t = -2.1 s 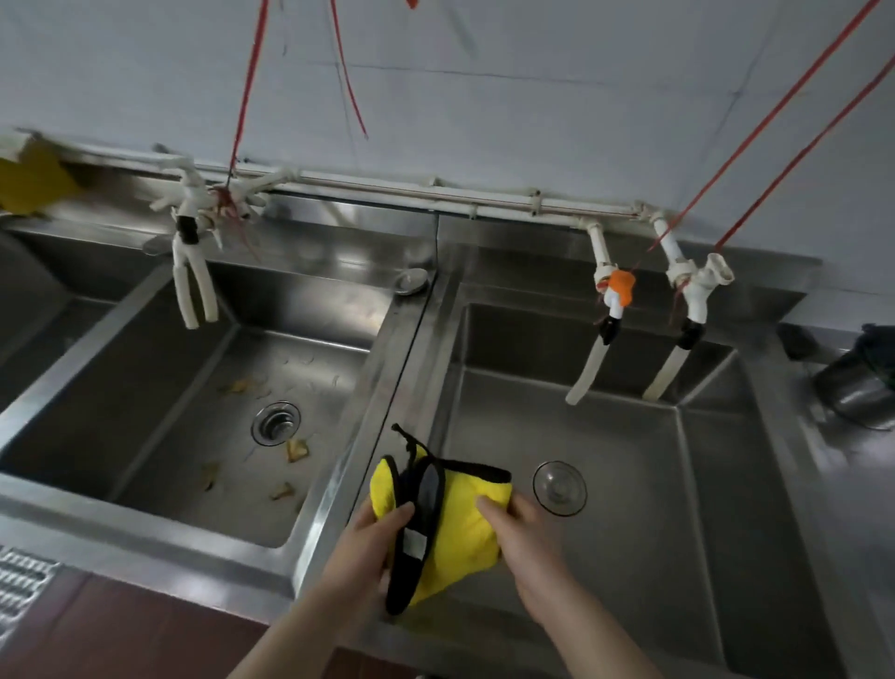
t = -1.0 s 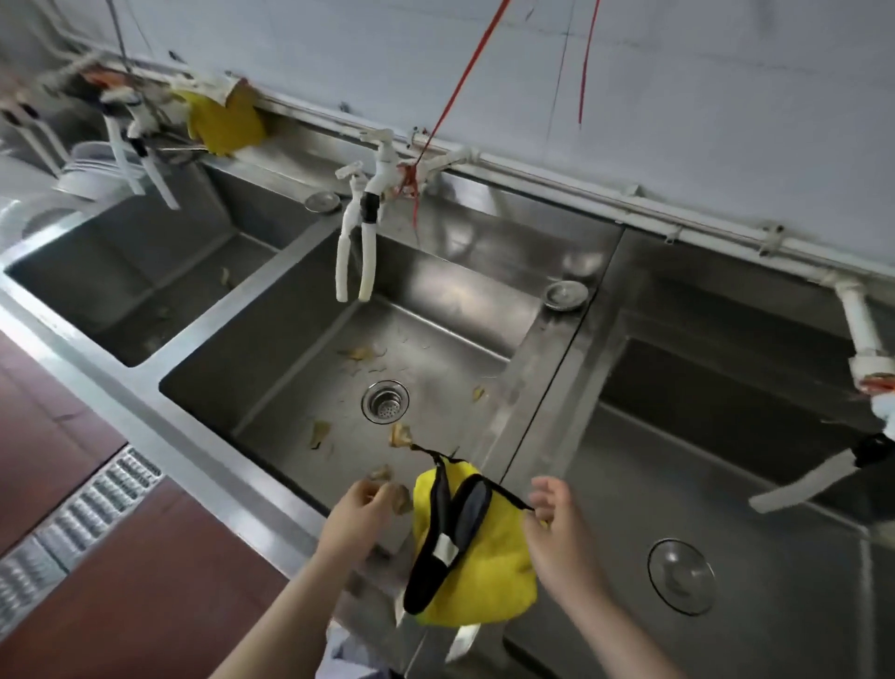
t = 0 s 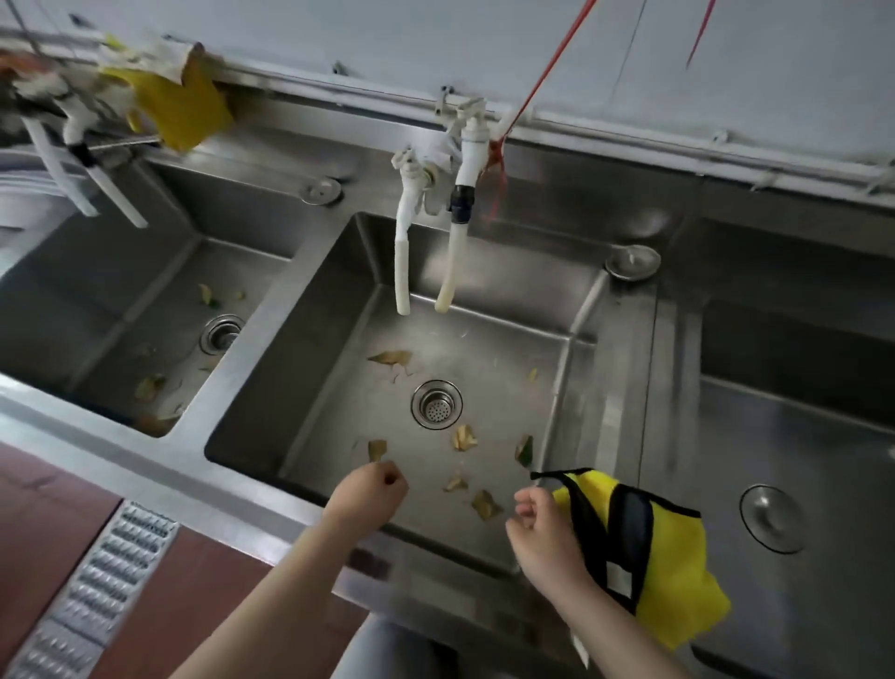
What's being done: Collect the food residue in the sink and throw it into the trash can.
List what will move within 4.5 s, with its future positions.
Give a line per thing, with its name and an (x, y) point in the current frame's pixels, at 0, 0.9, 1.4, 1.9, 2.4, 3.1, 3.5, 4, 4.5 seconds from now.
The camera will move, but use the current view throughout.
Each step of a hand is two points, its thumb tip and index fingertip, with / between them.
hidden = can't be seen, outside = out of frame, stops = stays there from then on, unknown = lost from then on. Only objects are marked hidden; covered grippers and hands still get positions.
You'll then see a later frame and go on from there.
long tan peel scrap: (392, 358) (392, 358) (392, 358) (392, 358) (392, 358) (399, 359) (401, 381) hidden hidden
dark brown peel scrap: (485, 505) (489, 491) (487, 503) (482, 483) hidden hidden hidden hidden hidden
left hand: (398, 480)/(395, 496) (382, 451)/(376, 456) (378, 448)/(391, 433) (376, 438)/(385, 435) (386, 391)/(389, 388) (392, 369)/(395, 355) (395, 375)/(392, 380) (397, 384)/(403, 387) (412, 390)/(411, 407)
right hand: (511, 516)/(512, 497) (476, 483)/(484, 477) (479, 499)/(479, 485) (482, 468)/(480, 466) (443, 475)/(451, 459) (466, 454)/(462, 445) (460, 436)/(467, 424) (466, 427)/(469, 430) (519, 437)/(527, 445)

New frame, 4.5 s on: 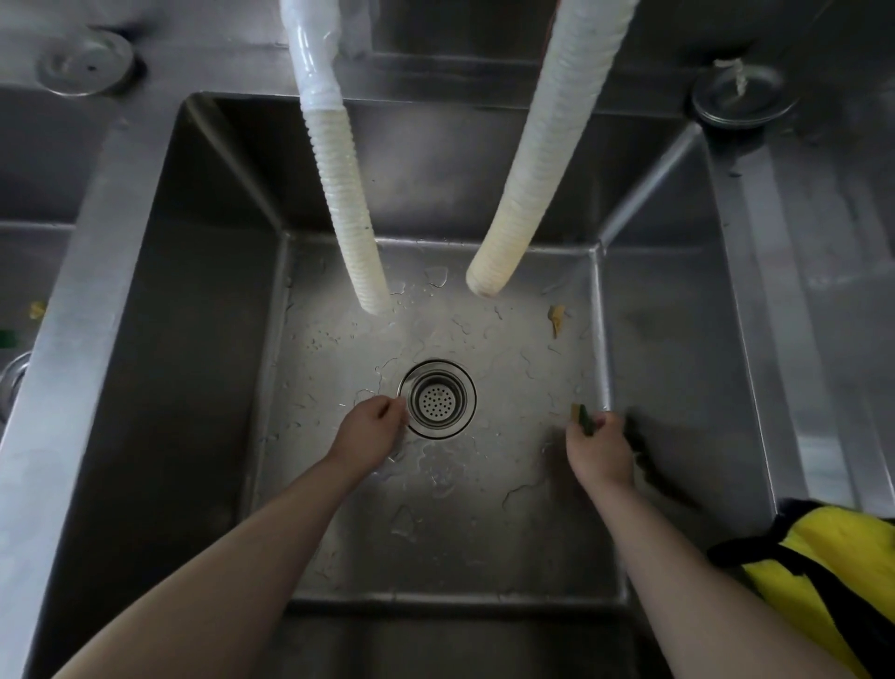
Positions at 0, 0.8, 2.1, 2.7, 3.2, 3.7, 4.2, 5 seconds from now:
thin yellow peel scrap: (557, 319) (557, 319) (513, 375) hidden hidden hidden hidden hidden
left hand: (400, 396)/(407, 424) (515, 335)/(530, 319) (519, 383)/(526, 371) (549, 431)/(566, 425) (513, 422)/(507, 418) (504, 506)/(530, 514) outside outside
right hand: (576, 417)/(588, 424) (561, 430)/(548, 440) (578, 444)/(586, 450) (546, 437)/(526, 432) (545, 469)/(536, 474) (600, 500)/(607, 565) outside outside

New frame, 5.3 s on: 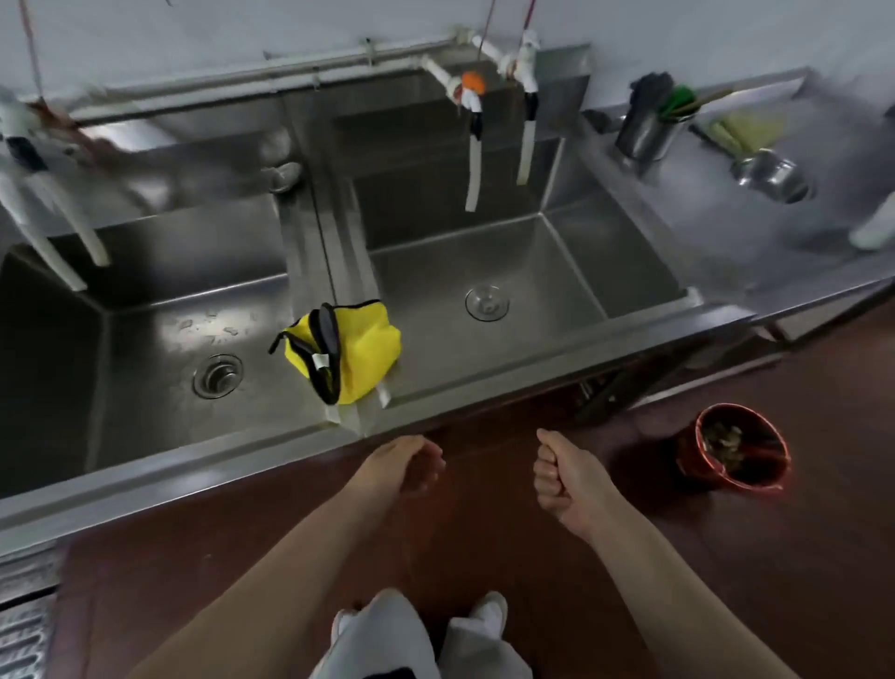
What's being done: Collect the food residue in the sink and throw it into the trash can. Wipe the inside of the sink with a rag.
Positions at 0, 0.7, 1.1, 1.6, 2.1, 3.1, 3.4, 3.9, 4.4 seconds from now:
left hand: (417, 440)/(436, 455) (615, 343)/(632, 357) (696, 332)/(714, 344) (803, 369)/(825, 374) (784, 385)/(801, 391) (786, 359)/(805, 358) (710, 382)/(731, 381) (500, 441)/(521, 441) (381, 412)/(382, 412)
right hand: (536, 436)/(556, 457) (706, 351)/(717, 369) (771, 328)/(784, 338) (892, 367)/(876, 376) (875, 374)/(855, 397) (878, 346)/(876, 347) (811, 347)/(807, 348) (631, 384)/(628, 383) (494, 367)/(491, 367)

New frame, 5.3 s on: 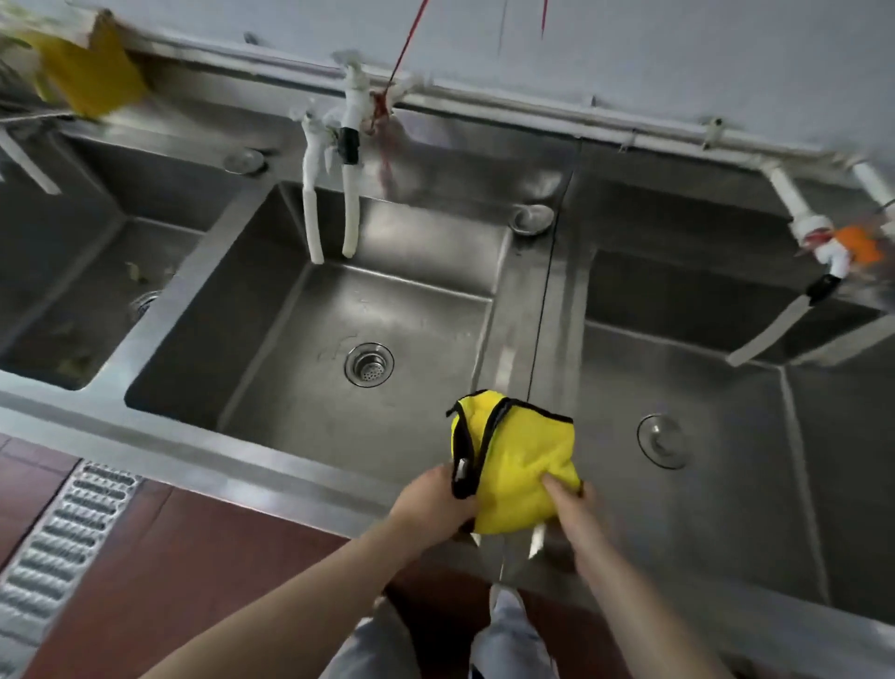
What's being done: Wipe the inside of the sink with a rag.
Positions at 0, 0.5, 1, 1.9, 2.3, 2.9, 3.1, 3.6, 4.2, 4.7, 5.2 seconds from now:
yellow rag with black trim: (513, 459) (470, 441) (428, 404) (337, 377) (338, 370) (339, 381) (360, 358) (381, 344) (428, 359) (435, 369) (454, 325)
left hand: (478, 497)/(464, 490) (417, 437)/(425, 439) (383, 381)/(400, 376) (318, 354)/(346, 354) (318, 352)/(331, 350) (348, 359)/(351, 363) (365, 361)/(364, 353) (390, 327)/(390, 325) (452, 371)/(451, 362) (455, 371)/(452, 348) (478, 323)/(472, 303)
right hand: (541, 472)/(555, 479) (487, 455)/(497, 450) (442, 423)/(460, 416) (337, 389)/(347, 344) (349, 376)/(357, 373) (395, 364)/(395, 362) (433, 338)/(432, 334) (487, 312)/(493, 289) (492, 317)/(496, 296) (479, 296)/(508, 273) (496, 290)/(517, 270)

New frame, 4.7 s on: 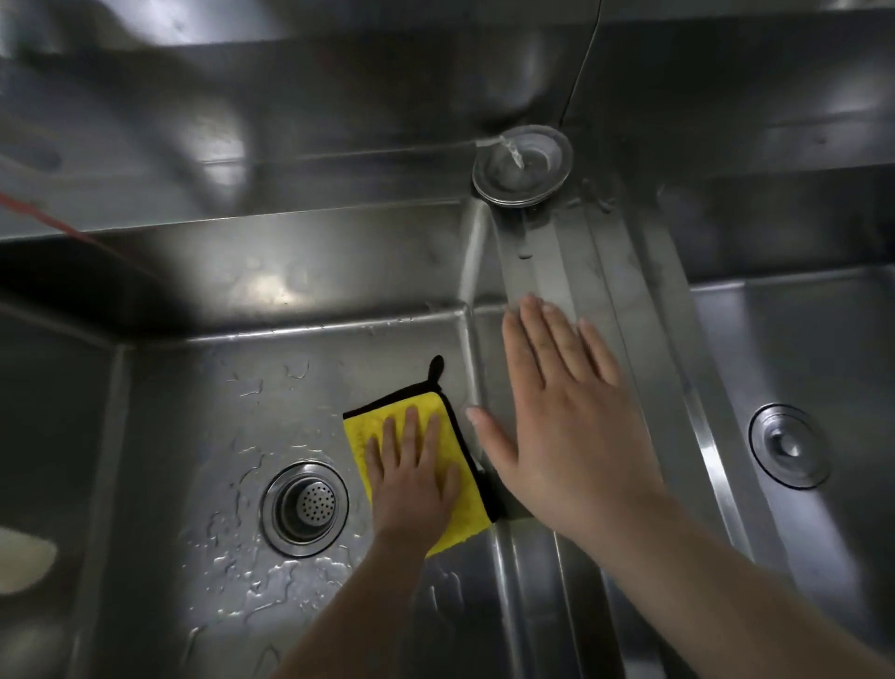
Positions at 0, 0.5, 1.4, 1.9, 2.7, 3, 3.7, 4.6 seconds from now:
yellow rag with black trim: (417, 469) (417, 371) (445, 478) (456, 600) (433, 625) (408, 544) (379, 548) (344, 649)
left hand: (452, 466)/(431, 420) (456, 361)/(432, 325) (486, 480)/(472, 433) (500, 628)/(491, 556) (419, 676)/(474, 631) (395, 582)/(445, 543) (405, 573)/(408, 510) (299, 664)/(320, 580)
right hand: (481, 395)/(520, 311) (512, 366)/(535, 297) (512, 361)/(531, 291) (509, 365)/(531, 291) (513, 367)/(533, 292) (514, 369)/(534, 294) (508, 373)/(528, 305) (384, 568)/(378, 516)

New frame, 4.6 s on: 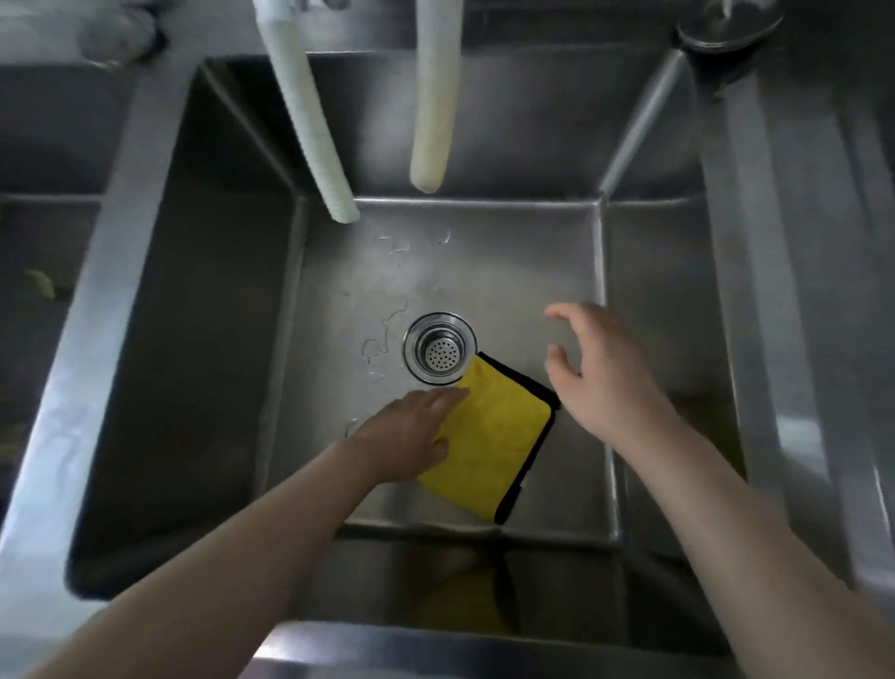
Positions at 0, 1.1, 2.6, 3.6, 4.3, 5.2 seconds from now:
yellow rag with black trim: (482, 437) (473, 449) (390, 466) (384, 391) (351, 434) (308, 418)
left hand: (447, 439)/(465, 386) (206, 535)/(232, 522) (195, 540)/(230, 521) (199, 535)/(214, 548) (198, 542)/(205, 559) (197, 552)/(205, 557)
right hand: (553, 346)/(550, 310) (438, 478)/(450, 441) (368, 514)/(351, 470) (353, 424)/(359, 375) (313, 479)/(324, 426) (274, 472)/(272, 403)

